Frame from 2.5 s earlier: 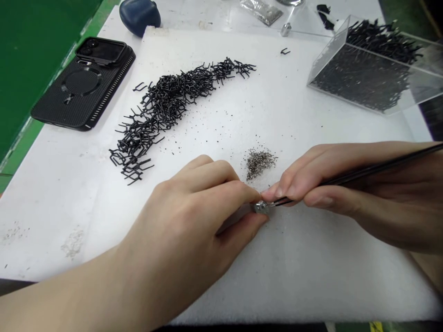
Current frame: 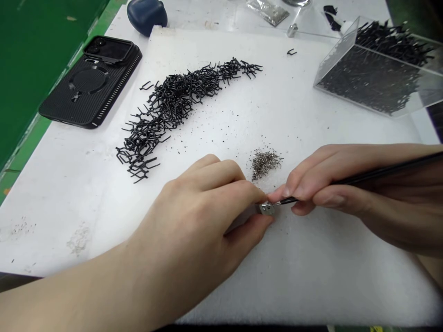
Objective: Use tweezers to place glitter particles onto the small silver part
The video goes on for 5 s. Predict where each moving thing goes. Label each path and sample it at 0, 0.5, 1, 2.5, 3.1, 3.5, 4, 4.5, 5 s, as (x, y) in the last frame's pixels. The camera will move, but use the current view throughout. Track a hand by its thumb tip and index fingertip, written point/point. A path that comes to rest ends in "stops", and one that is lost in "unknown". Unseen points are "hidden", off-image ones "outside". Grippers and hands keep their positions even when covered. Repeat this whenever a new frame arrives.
black tweezers: (363, 178) (364, 177) (365, 174) (363, 179) (362, 179) (364, 179) (364, 181) (366, 176) (438, 146)
right hand: (301, 197)/(302, 200) (304, 200)/(302, 202) (313, 195)/(303, 200) (303, 198)/(301, 199) (301, 203)/(302, 201) (296, 204)/(299, 202) (300, 202)/(301, 203) (304, 204)/(305, 202) (355, 162)/(356, 162)

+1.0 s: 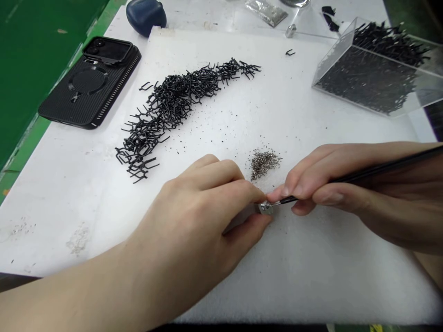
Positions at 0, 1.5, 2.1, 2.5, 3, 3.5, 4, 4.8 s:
black tweezers: (363, 173) (360, 178) (360, 178) (362, 178) (361, 181) (363, 175) (433, 145) (384, 214)
left hand: (258, 208)/(261, 207) (264, 211)/(266, 210) (259, 209)/(261, 208) (259, 211)/(261, 210) (264, 208)/(263, 207) (261, 211)/(262, 208) (258, 208)/(264, 203) (259, 218)/(265, 211)
right hand: (311, 194)/(301, 199) (301, 197)/(299, 198) (300, 202)/(301, 200) (295, 203)/(297, 201) (299, 201)/(299, 203) (302, 203)/(303, 202) (352, 162)/(353, 161) (241, 75)/(213, 79)

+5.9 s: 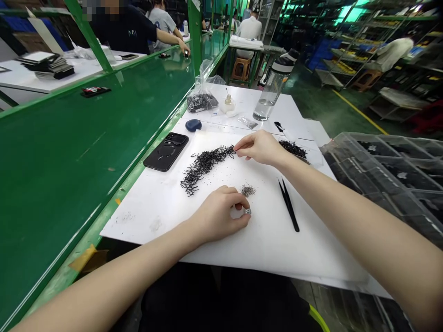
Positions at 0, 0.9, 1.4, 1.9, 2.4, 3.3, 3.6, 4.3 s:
small silver metal part: (246, 211) (250, 209) (247, 199) (245, 191) stops
small black U-shaped piece: hidden (263, 170) (259, 186) (253, 189) (253, 190) stops
left hand: (253, 214)/(249, 207) (250, 217)/(255, 210) (251, 208)/(255, 197) (247, 199)/(248, 187) stops
right hand: (231, 151)/(232, 147) (264, 173)/(269, 171) (259, 193)/(264, 187) (257, 198)/(261, 177) (255, 194)/(260, 184) (260, 193)/(259, 188) stops

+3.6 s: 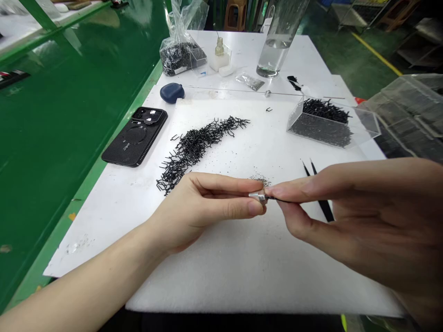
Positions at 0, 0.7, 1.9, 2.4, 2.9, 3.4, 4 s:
left hand: (266, 212)/(265, 187) (265, 211)/(266, 186) (264, 206)/(259, 188) (265, 208)/(258, 186) (261, 199)/(255, 187) (264, 202)/(257, 189) (268, 204)/(261, 183)
right hand: (281, 199)/(281, 189) (287, 198)/(279, 191) (278, 204)/(304, 186) (278, 204)/(302, 189) (276, 204)/(307, 185) (277, 200)/(288, 193) (278, 198)/(289, 194)

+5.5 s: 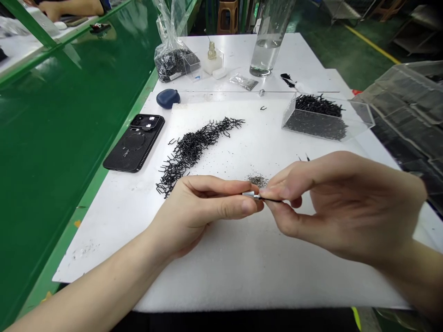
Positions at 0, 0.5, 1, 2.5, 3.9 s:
small silver metal part: (250, 196) (250, 192) (253, 195) (254, 226) (254, 226)
small black U-shaped piece: (270, 199) (270, 195) (296, 165) (287, 173) (284, 170)
left hand: (263, 204)/(258, 191) (260, 201)/(254, 187) (264, 204)/(271, 187) (251, 226)/(283, 179) (245, 214)/(237, 195)
right hand: (272, 203)/(281, 202) (270, 203)/(285, 198) (296, 169)/(321, 151) (282, 180)/(310, 165) (281, 180)/(305, 161)

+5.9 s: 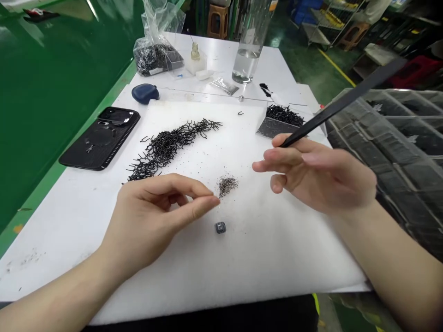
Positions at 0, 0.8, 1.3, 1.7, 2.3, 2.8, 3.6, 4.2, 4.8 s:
black tweezers: (339, 105) (286, 171) (282, 175) (281, 175) (281, 173) (275, 193) stops
small silver metal part: (220, 227) (225, 222) (225, 221) (225, 222) (226, 221) stops
left hand: (218, 196)/(210, 200) (223, 224)/(227, 223) (222, 222)/(227, 221) (223, 223)/(225, 222) (222, 223)/(226, 220) (226, 220)/(226, 218) (228, 220)/(228, 220) (224, 220)/(226, 221) (224, 220)/(225, 220)
right hand: (289, 149)/(270, 146) (243, 188)/(245, 183) (242, 190)/(245, 185) (243, 188)/(244, 183) (243, 187)/(247, 182) (240, 218)/(238, 211) (240, 212)/(240, 208) (240, 214)/(239, 211) (242, 215)/(240, 210)

